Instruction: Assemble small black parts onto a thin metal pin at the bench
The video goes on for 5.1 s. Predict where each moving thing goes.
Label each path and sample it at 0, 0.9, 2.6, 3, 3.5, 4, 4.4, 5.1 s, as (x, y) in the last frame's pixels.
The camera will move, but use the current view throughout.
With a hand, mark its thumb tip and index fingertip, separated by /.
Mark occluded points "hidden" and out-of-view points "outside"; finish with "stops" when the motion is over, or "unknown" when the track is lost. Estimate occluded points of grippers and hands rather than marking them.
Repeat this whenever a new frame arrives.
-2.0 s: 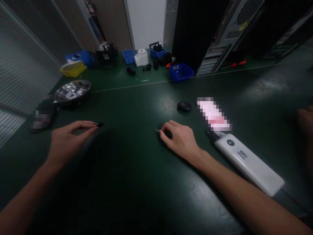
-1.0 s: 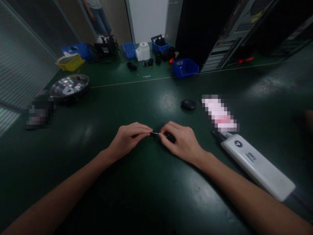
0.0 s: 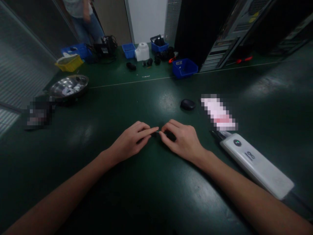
black-handled tool with thin metal pin: (169, 134) (173, 130) (174, 130) (174, 130) (173, 129) (173, 129) (171, 131) (167, 137)
small black part with green insert: (154, 134) (154, 133) hidden hidden hidden (66, 126) (153, 131) (154, 134)
right hand: (161, 133)/(163, 133) (169, 127)/(171, 128) (169, 127)/(170, 129) (169, 127)/(170, 129) (169, 127)/(170, 129) (168, 128)/(170, 129) (165, 130)/(167, 131) (160, 135)/(162, 136)

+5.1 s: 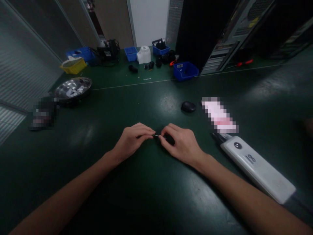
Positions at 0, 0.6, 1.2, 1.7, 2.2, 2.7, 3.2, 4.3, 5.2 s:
black-handled tool with thin metal pin: (168, 138) (172, 134) (176, 131) (175, 132) (174, 132) (174, 132) (174, 132) (174, 132) (170, 135)
small black part with green insert: (155, 136) (149, 131) (162, 131) (94, 136) (30, 142) (30, 142) (31, 141) hidden (155, 134)
left hand: (151, 138)/(156, 135) (152, 136)/(162, 126) (161, 135)/(166, 130) unknown
right hand: (161, 137)/(163, 137) (166, 132)/(168, 133) (171, 128)/(173, 130) (170, 129)/(172, 131) (168, 130)/(171, 132) (168, 130)/(171, 132) (168, 130)/(171, 132) (168, 130)/(171, 131) (163, 134)/(165, 135)

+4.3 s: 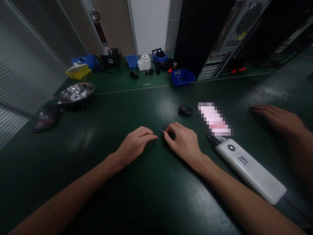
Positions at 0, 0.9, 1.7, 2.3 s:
black-handled tool with thin metal pin: (171, 134) (167, 137) (166, 140) (166, 141)
right hand: (165, 132)/(168, 134) (161, 136)/(163, 137) (159, 139)/(160, 140) (158, 140)/(158, 141)

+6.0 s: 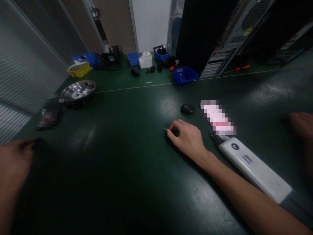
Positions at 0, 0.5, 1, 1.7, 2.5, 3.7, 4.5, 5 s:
black-handled tool with thin metal pin: (174, 132) (174, 132) (173, 133) (170, 136) (170, 136) (173, 132) stops
small black part with green insert: hidden hidden (70, 127) (152, 134) (155, 135) (157, 134) hidden hidden
right hand: (169, 130)/(172, 132) (168, 130)/(172, 132) (167, 131)/(170, 132) (164, 135)/(166, 135) (162, 136)/(163, 137) (168, 130)/(171, 132) stops

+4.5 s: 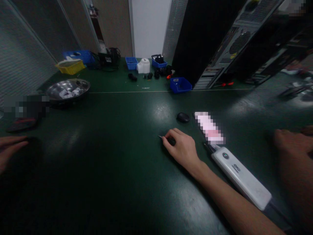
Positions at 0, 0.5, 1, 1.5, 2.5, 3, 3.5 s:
black-handled tool with thin metal pin: (171, 140) (171, 140) (170, 141) (170, 141) (167, 145) (165, 148) (168, 142)
small black part with green insert: hidden hidden hidden (94, 131) (152, 141) (153, 144) (146, 140)
right hand: (164, 138)/(166, 140) (164, 138)/(166, 140) (164, 138)/(166, 140) (164, 138)/(166, 140) (161, 143)/(162, 144) (158, 145)/(159, 146) (163, 141)/(165, 142)

